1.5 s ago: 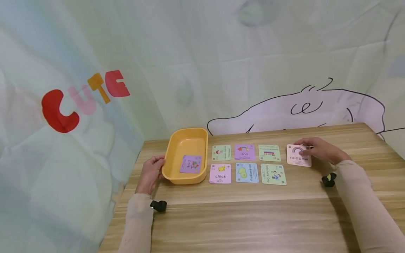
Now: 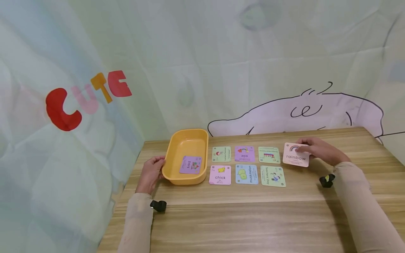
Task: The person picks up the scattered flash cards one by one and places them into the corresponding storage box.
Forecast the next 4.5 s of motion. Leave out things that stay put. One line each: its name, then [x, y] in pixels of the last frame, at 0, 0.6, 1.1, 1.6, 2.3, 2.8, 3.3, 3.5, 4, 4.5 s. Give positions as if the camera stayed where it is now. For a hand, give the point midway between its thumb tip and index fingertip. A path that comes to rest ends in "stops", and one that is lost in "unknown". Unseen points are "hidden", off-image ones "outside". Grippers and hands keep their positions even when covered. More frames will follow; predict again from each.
pink rainbow flash card: [296, 155] [287, 152] [276, 151] [267, 150] [251, 149] [242, 148] [233, 149] [229, 149] [220, 150] [210, 152]
right hand: [285, 148] [276, 144] [266, 145] [257, 145] [242, 144] [233, 144] [224, 145] [220, 145] [211, 147] [202, 148]

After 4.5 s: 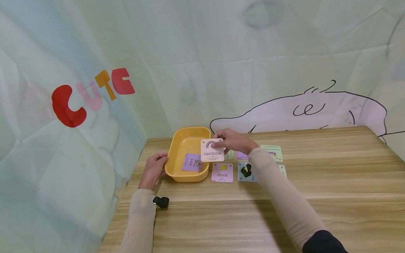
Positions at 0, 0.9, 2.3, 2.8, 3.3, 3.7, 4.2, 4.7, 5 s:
pink rainbow flash card: [213, 150] [199, 154] [195, 155] stops
right hand: [204, 145] [192, 150] stops

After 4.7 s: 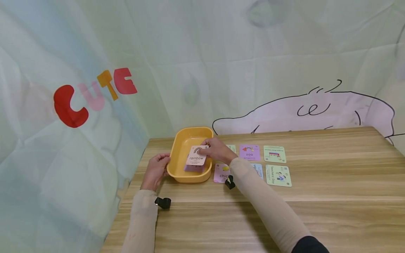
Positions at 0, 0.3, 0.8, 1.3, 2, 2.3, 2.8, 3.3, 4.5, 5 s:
pink rainbow flash card: [197, 155] [197, 155] [197, 155] [196, 155] [195, 156] [191, 160] [188, 163] stops
right hand: [192, 152] [192, 152] [192, 152] [192, 152] [191, 152] [190, 151] [190, 152] [190, 151] [219, 152] [242, 154]

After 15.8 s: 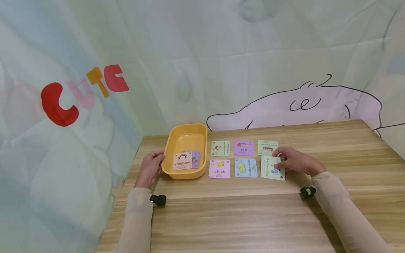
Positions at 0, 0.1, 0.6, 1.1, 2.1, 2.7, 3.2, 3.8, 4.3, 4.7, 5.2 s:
green Teachers' Day flash card: [273, 168] [273, 168] [273, 167] [273, 166] [271, 161] [266, 156] [258, 153] [245, 149] [230, 146] [219, 143] [206, 142]
right hand: [264, 163] [264, 163] [264, 162] [265, 160] [263, 154] [259, 151] [251, 148] [238, 144] [224, 140] [213, 138] [200, 137]

